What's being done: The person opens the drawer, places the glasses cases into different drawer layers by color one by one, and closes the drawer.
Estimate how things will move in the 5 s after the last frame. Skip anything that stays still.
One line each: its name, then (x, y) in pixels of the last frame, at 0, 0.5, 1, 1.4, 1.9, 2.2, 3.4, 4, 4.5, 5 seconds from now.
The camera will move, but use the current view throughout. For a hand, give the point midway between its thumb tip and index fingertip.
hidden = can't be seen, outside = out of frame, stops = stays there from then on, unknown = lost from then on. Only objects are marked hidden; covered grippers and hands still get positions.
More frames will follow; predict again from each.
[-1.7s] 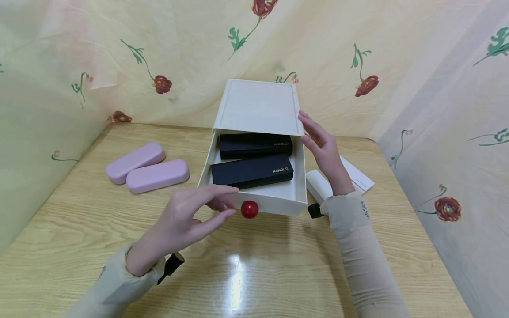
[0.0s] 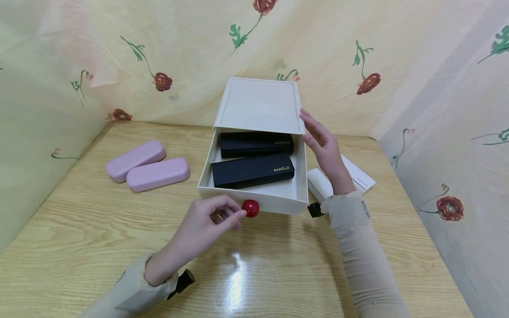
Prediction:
white drawer with red knob: (254, 198) (254, 198) (253, 197) (253, 195) (255, 192) (256, 190) (256, 178) (256, 169) (256, 162) (257, 155)
left hand: (252, 216) (256, 219) (258, 217) (258, 214) (261, 213) (261, 210) (262, 197) (263, 187) (264, 179) (265, 170)

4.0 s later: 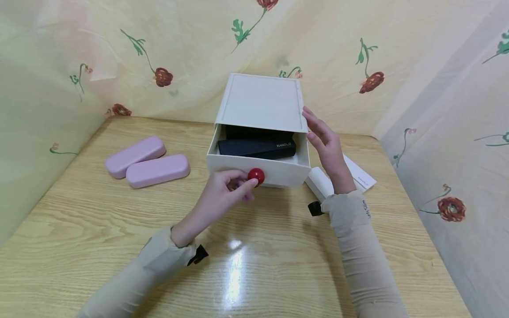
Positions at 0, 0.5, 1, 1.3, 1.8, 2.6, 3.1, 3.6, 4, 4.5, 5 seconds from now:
white drawer with red knob: (258, 167) (259, 160) (260, 153) (261, 150) (261, 147) (262, 143) stops
left hand: (265, 185) (266, 177) (267, 168) (268, 165) (267, 161) (268, 154) stops

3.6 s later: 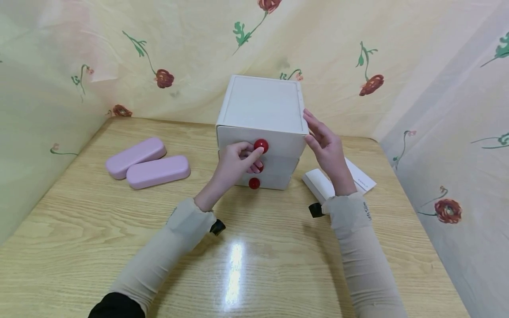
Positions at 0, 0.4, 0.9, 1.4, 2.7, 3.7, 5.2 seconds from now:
left hand: (270, 154) (270, 154) (269, 154) (269, 155) (261, 170) (268, 171) (268, 179)

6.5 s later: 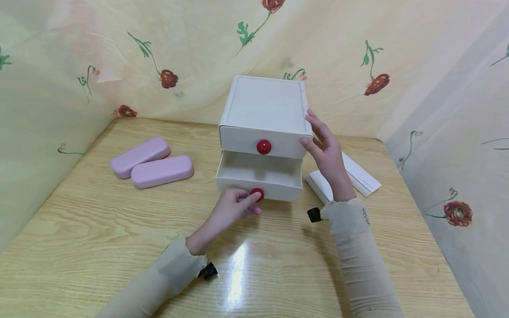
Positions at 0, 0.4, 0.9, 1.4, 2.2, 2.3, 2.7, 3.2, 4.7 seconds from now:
white drawer with red knob: (259, 188) (259, 194) (257, 201) (256, 210) (256, 219) stops
left hand: (268, 201) (267, 208) (265, 218) (262, 229) (263, 238) (262, 240) (263, 243) (262, 245) unknown

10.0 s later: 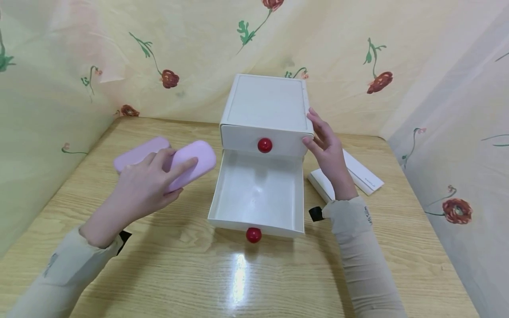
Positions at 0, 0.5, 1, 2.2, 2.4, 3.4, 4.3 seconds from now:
pink glasses case: (183, 170) (202, 179) (228, 186) (259, 188) (261, 187) (261, 179) (259, 172)
left hand: (195, 175) (213, 186) (239, 194) (271, 196) (273, 195) (274, 188) (271, 178)

